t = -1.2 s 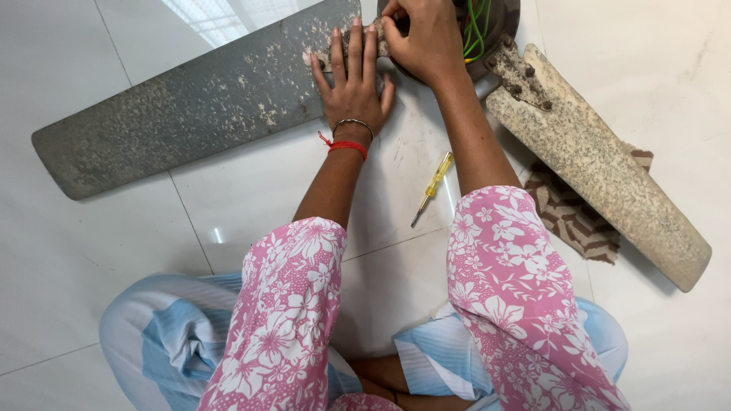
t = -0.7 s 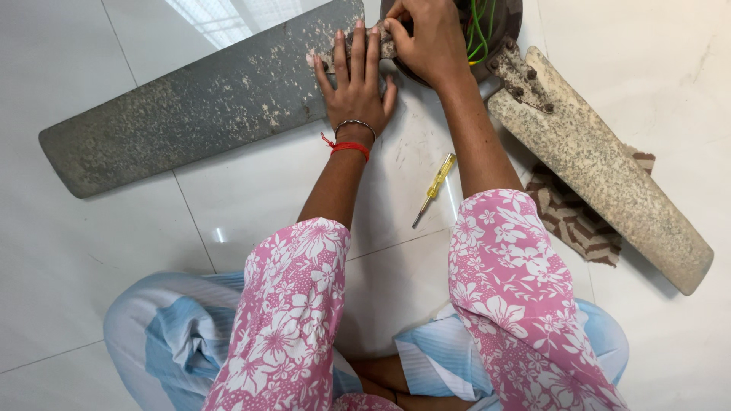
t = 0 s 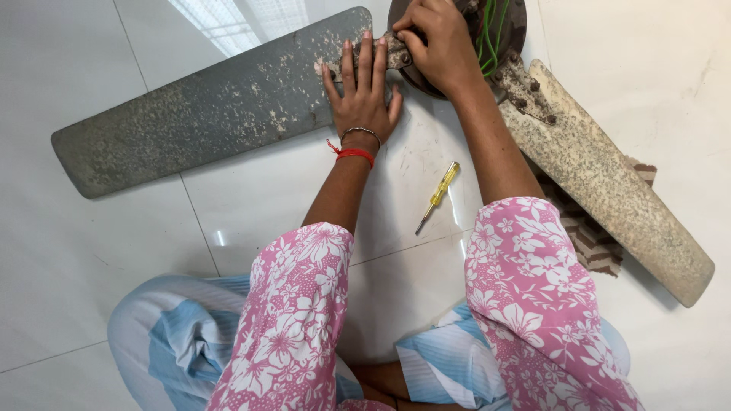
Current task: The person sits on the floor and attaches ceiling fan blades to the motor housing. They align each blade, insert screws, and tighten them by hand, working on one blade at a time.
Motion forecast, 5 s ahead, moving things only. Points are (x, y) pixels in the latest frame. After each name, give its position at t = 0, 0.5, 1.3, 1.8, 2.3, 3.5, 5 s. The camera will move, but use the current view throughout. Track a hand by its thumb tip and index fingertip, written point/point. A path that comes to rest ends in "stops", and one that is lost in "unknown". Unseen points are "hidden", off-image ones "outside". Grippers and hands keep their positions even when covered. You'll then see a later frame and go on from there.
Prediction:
left hand: (392, 90)/(381, 40) (394, 88)/(381, 38) (395, 88)/(382, 39) (396, 89)/(383, 40) (395, 88)/(381, 41) (393, 82)/(374, 42) (431, 73)/(427, 113)
right hand: (400, 30)/(403, 24) (395, 34)/(399, 29) (396, 34)/(399, 32) (390, 28)/(403, 28) (394, 33)/(402, 30) (394, 45)/(402, 38) (450, 79)/(439, 118)

